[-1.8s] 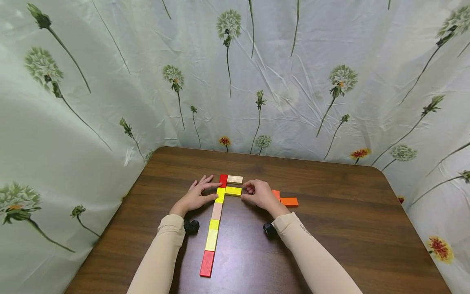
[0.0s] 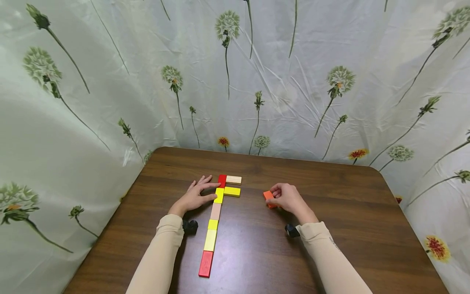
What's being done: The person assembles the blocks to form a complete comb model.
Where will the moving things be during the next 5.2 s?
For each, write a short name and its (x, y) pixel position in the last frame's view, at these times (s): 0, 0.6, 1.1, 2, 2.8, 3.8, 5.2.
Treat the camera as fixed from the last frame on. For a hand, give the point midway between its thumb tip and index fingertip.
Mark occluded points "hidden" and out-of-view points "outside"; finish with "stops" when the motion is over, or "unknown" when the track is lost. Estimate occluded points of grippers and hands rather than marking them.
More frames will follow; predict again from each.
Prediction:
coral-orange block: (270, 199) (265, 202) (265, 202) (253, 202) (233, 205) stops
right hand: (267, 199) (262, 202) (264, 206) (253, 205) (233, 207) (229, 207) (272, 192)

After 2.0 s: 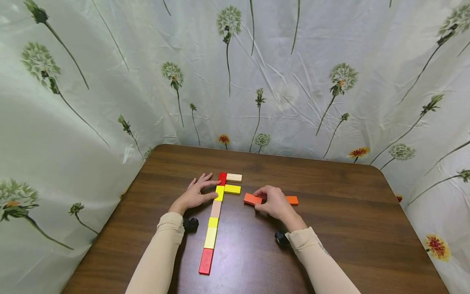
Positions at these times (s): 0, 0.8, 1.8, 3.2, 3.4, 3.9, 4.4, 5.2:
coral-orange block: (253, 200) (233, 203) stops
right hand: (253, 203) (233, 205) (230, 204) (273, 190) (282, 191) (290, 197) (293, 203) (287, 205)

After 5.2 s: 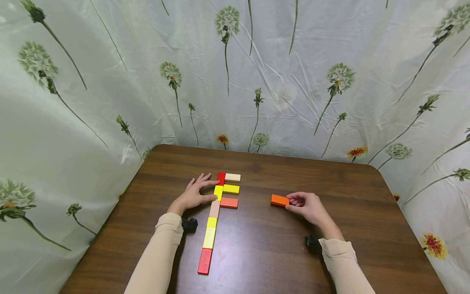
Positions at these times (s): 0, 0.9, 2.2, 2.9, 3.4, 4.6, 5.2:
bright orange block: (281, 201) (248, 214) (229, 216) stops
right hand: (285, 204) (253, 217) (233, 220) stops

